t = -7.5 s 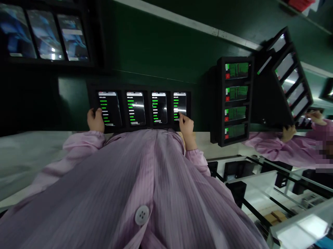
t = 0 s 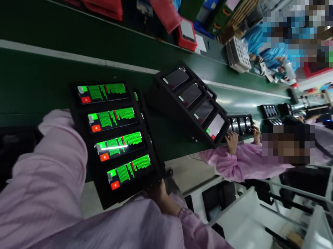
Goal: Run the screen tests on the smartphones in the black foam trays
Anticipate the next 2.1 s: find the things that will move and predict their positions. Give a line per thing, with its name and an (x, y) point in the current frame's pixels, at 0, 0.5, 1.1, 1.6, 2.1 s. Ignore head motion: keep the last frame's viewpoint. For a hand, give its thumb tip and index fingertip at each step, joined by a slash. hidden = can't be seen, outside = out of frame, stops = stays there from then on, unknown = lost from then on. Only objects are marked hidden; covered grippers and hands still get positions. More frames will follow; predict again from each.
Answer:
black foam tray of four phones: (116, 135) (135, 142) (136, 147) (142, 146) (145, 145)
black foam tray of four phones: (147, 131) (135, 115) (133, 119) stops
right hand: (156, 170)/(145, 176) (190, 133)/(181, 136) (187, 143)/(181, 145) (177, 158)/(171, 156) (125, 178)/(122, 165)

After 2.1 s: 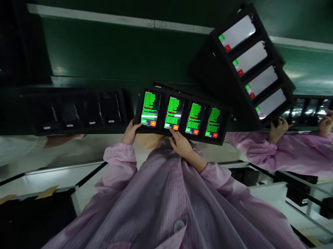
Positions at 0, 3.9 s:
black foam tray of four phones: (183, 116) (173, 118)
right hand: (168, 137)/(165, 127) (213, 134)/(211, 142)

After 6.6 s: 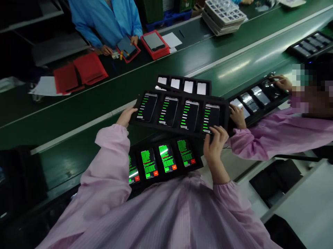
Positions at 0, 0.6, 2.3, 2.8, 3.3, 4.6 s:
black foam tray of four phones: (180, 114) (180, 114) (178, 107) stops
right hand: (208, 134)/(208, 127) (169, 129)/(168, 122) (227, 146)/(219, 144) (204, 140)/(201, 142) (163, 179)/(159, 179) (152, 181)/(151, 170)

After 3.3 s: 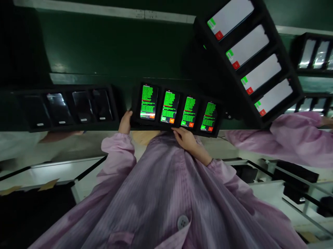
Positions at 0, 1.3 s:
right hand: (174, 130)/(169, 128) (163, 127)/(163, 117)

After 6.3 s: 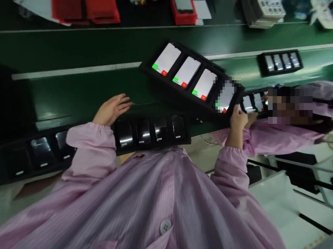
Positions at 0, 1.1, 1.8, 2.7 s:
left hand: (118, 95)/(122, 95) (130, 133)/(109, 126) (128, 133)/(107, 127) (124, 135)/(109, 127)
right hand: (241, 104)/(233, 109) (146, 135)/(146, 130) (167, 128)/(167, 126) (168, 135)/(167, 129)

